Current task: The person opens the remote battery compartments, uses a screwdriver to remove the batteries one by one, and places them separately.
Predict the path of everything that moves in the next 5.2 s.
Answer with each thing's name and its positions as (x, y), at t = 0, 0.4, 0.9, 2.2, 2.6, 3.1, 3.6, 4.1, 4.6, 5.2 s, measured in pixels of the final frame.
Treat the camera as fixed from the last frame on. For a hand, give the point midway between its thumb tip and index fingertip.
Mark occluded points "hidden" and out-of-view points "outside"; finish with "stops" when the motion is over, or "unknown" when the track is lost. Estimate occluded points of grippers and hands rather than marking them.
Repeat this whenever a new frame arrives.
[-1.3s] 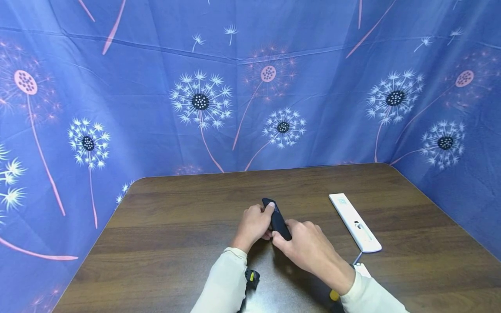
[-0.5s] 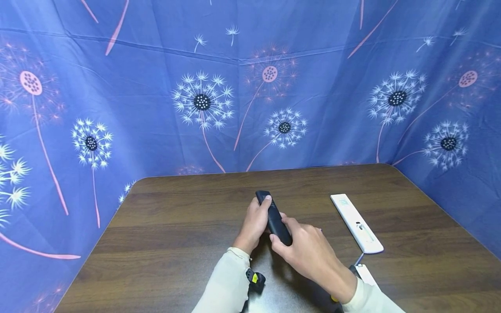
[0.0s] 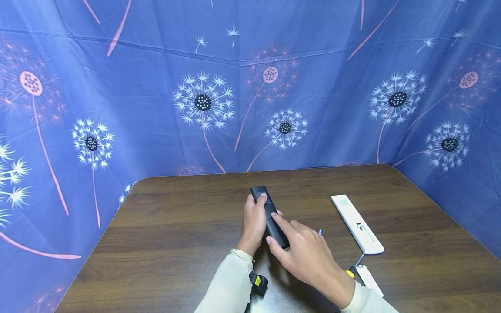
black remote control: (270, 217) (269, 217) (269, 218) (274, 217) (276, 218) (278, 220) stops
black battery cover: (279, 235) (277, 236) (278, 236) (281, 239) (284, 240) (286, 242) (287, 243) (284, 245) stops
left hand: (269, 196) (269, 195) (267, 196) (276, 193) (278, 196) (279, 198) (281, 195) stops

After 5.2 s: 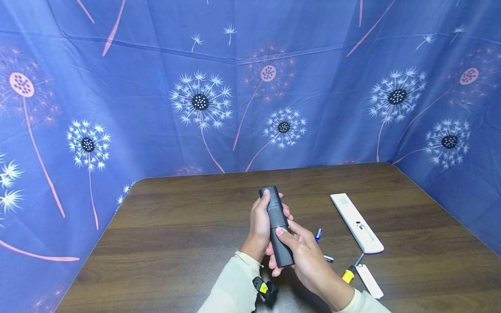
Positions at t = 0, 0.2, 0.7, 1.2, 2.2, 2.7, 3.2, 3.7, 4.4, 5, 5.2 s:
black remote control: (276, 223) (277, 222) (276, 223) (272, 220) (270, 220) (268, 220) (265, 219) stops
black battery cover: (282, 248) (282, 248) (283, 247) (282, 240) (282, 238) (286, 241) (294, 249) (296, 259) (297, 285) (297, 291) (297, 292)
left hand: (280, 193) (280, 192) (278, 192) (272, 192) (270, 192) (268, 191) (263, 191) (261, 190) stops
right hand: (277, 229) (277, 229) (279, 234) (278, 237) (279, 237) (285, 237) (292, 248) (294, 260) (297, 291) (300, 300) (299, 301)

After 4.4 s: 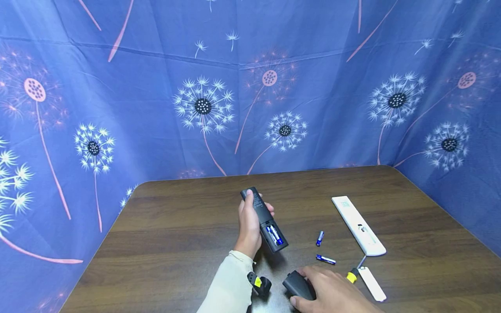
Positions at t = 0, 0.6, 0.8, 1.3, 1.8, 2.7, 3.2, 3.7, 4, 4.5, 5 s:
black battery cover: (298, 287) (299, 292) (298, 294) (297, 295) (297, 296) (298, 296) stops
right hand: (298, 293) (301, 302) (301, 303) (302, 304) (303, 305) (302, 300) (313, 288) (331, 288) (336, 292) (338, 289) (345, 281)

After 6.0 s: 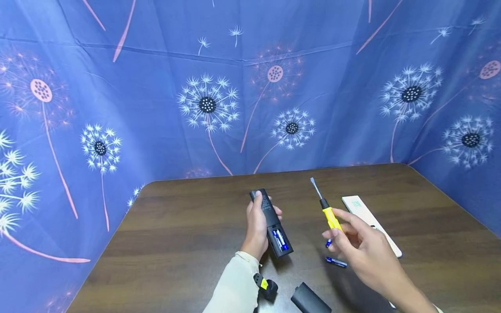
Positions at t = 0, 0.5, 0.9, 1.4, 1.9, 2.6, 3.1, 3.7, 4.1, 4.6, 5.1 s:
black remote control: (272, 223) (274, 224) (275, 225) (276, 224) (278, 226) (282, 226) (284, 227) (286, 226) (284, 226) (282, 224) (278, 224)
yellow and black screwdriver: (330, 215) (326, 242) (325, 250) (325, 256) (325, 259) (324, 260) (323, 259) (323, 259) (323, 258) (323, 256) (326, 254)
blue and silver battery: (278, 241) (280, 243) (281, 245) (281, 244) (282, 246) (283, 247) (284, 248) (285, 248) (284, 247) stops
left hand: (269, 195) (273, 196) (273, 199) (276, 196) (281, 199) (286, 200) (286, 201) (291, 202) (288, 201) (285, 200) (280, 201)
right hand: (336, 224) (336, 246) (322, 254) (323, 263) (320, 264) (320, 266) (320, 266) (320, 267) (320, 265) (321, 263) (323, 259)

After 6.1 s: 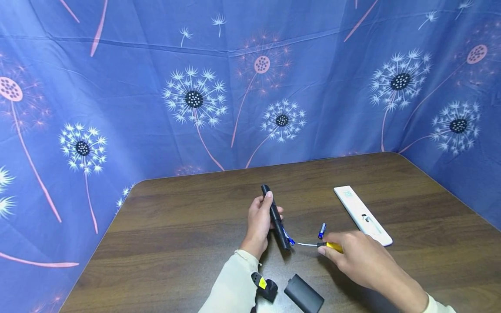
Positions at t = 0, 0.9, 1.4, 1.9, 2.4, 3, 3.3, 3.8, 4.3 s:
yellow and black screwdriver: (328, 246) (325, 249) (325, 247) (321, 243) (312, 236) (307, 230) (308, 229) (306, 227) (304, 226)
blue and silver battery: (288, 238) (301, 248) hidden hidden hidden hidden hidden hidden hidden
right hand: (329, 256) (325, 258) (326, 257) (319, 248) (310, 239) (305, 231) stops

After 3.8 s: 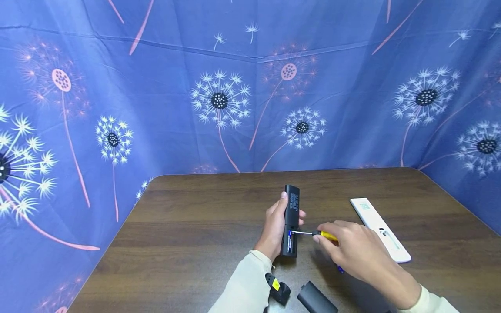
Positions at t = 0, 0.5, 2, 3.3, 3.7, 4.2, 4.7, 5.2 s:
yellow and black screwdriver: (323, 234) (321, 233) (322, 237) (325, 239) (326, 239) (330, 239) stops
right hand: (321, 238) (320, 237) (323, 243) (324, 243) (325, 243) (329, 244) stops

